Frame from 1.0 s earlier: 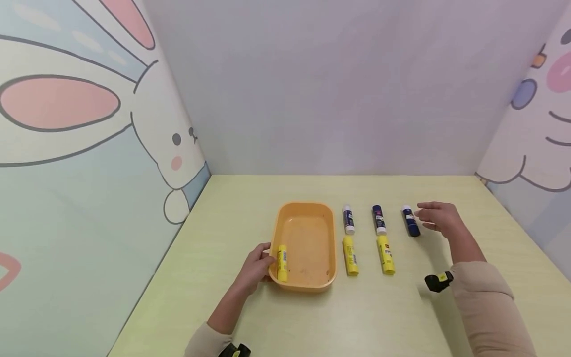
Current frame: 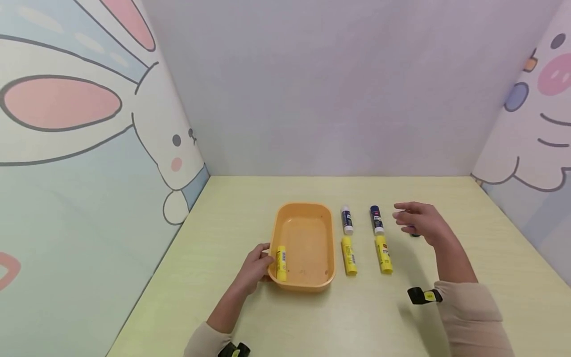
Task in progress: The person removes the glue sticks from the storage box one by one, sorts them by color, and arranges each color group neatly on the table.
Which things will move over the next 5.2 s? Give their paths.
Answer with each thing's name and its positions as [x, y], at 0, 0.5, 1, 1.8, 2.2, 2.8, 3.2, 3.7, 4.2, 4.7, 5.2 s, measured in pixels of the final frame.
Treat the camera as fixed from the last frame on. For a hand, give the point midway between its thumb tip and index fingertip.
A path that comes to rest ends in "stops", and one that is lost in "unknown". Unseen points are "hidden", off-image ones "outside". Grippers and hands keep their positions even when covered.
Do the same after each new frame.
yellow glue stick: [281, 263] [281, 263] [281, 263] [281, 263] [281, 263] [281, 263] [284, 259] [284, 252] [282, 250] [285, 244] [292, 240]
right hand: [399, 211] [370, 216] [342, 223] [309, 233] [297, 235] [287, 242] [282, 241] [283, 239] [282, 241] [283, 236] [286, 229]

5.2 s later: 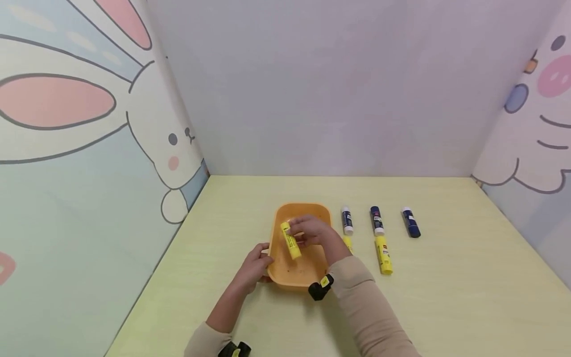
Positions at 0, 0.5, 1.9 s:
yellow glue stick: [291, 241] [294, 244] [331, 234]
right hand: [285, 230] [289, 235] [331, 222]

